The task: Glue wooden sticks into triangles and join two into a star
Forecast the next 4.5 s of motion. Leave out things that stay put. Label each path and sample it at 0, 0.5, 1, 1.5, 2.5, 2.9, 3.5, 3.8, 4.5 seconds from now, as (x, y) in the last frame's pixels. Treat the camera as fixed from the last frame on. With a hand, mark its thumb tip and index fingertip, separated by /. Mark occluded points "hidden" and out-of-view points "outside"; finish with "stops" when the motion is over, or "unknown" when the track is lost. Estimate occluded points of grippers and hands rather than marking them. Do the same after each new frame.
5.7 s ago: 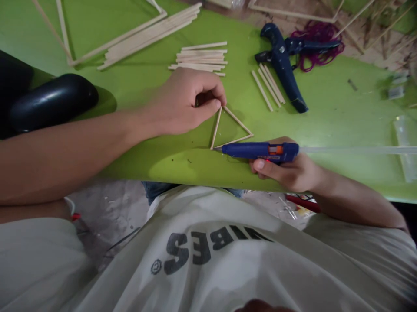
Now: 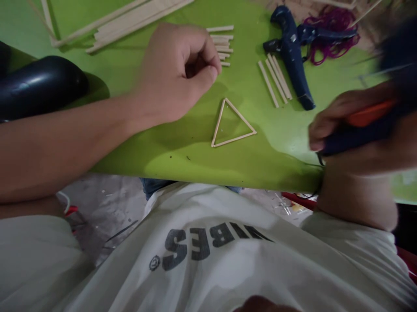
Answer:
blue hot glue gun: hidden (296, 111) (293, 103) (292, 95) stops
left hand: (211, 71)/(218, 82) (212, 75)/(217, 82) (213, 76)/(218, 81) (212, 75)/(216, 82) (215, 79)/(216, 85) (214, 79)/(216, 84) (215, 77)/(216, 84) (214, 77)/(216, 83) (214, 74)/(217, 83)

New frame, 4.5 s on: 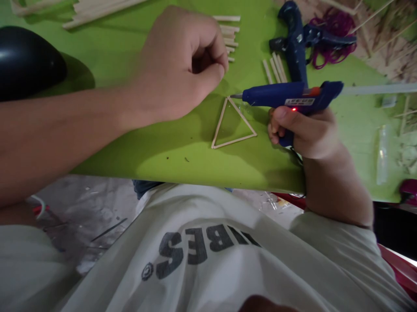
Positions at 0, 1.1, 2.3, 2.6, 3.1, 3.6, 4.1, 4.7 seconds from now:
blue hot glue gun: (296, 98) (295, 98) (333, 93) (309, 97) (298, 99) (298, 99) (296, 100) (295, 101)
right hand: (275, 110)/(277, 131) (273, 108)/(269, 125) (313, 109)/(293, 126) (288, 106)/(276, 120) (273, 107)/(271, 128) (273, 108)/(273, 130) (271, 110)/(274, 130) (272, 114)/(274, 131)

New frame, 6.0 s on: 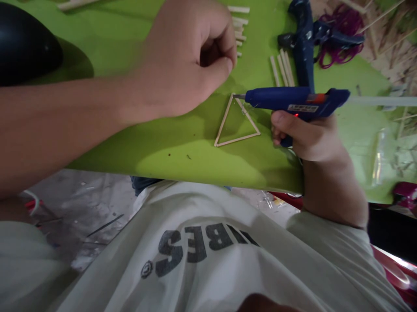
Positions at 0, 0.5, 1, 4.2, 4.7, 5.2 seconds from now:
blue hot glue gun: (300, 103) (300, 104) (299, 104) hidden hidden (348, 114)
left hand: (223, 67)/(231, 71) (223, 67)/(231, 71) (224, 66)/(231, 72) (225, 73)/(226, 77) (224, 77)/(223, 80) (224, 77)/(225, 81)
right hand: (269, 114)/(279, 133) (268, 117)/(277, 133) (262, 120)/(277, 134) unknown

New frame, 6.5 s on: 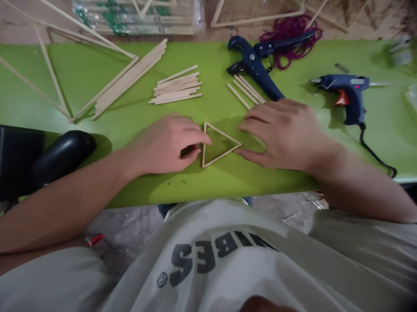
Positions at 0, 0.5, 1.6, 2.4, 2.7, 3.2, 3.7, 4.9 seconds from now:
small wooden stick triangle: (216, 145) (215, 143) (214, 143) (214, 143) (214, 143) (214, 143) (214, 143) (205, 147)
left hand: (198, 147)/(209, 148) (198, 147)/(206, 150) (198, 149)/(204, 154) (195, 147)/(201, 152) (196, 147)/(201, 153) (196, 146)/(203, 150) (197, 138)/(202, 143) (190, 123)/(196, 128)
right hand: (235, 151)/(242, 136) (234, 145)/(238, 140) (233, 146)/(235, 142) (232, 146)/(235, 142) (232, 146)/(235, 141) (229, 148)/(236, 142) (229, 148)/(235, 139) (223, 147)/(226, 143)

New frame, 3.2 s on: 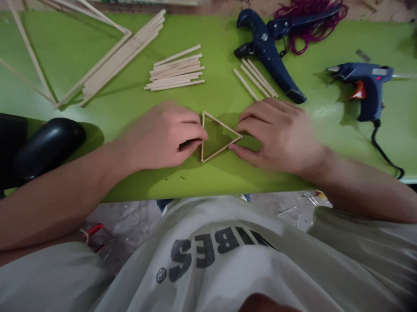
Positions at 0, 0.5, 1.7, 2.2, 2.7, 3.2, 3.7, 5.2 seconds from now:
small wooden stick triangle: (216, 137) (216, 137) (207, 141) stops
left hand: (196, 139)/(204, 144) (197, 131)/(203, 137) (190, 113)/(197, 119) unknown
right hand: (231, 143)/(240, 136) (232, 143)/(238, 133) (226, 141)/(229, 137) (227, 142)/(229, 137) (226, 144)/(228, 138) (223, 145)/(225, 139) (228, 146)/(230, 136) (254, 134)/(250, 140)

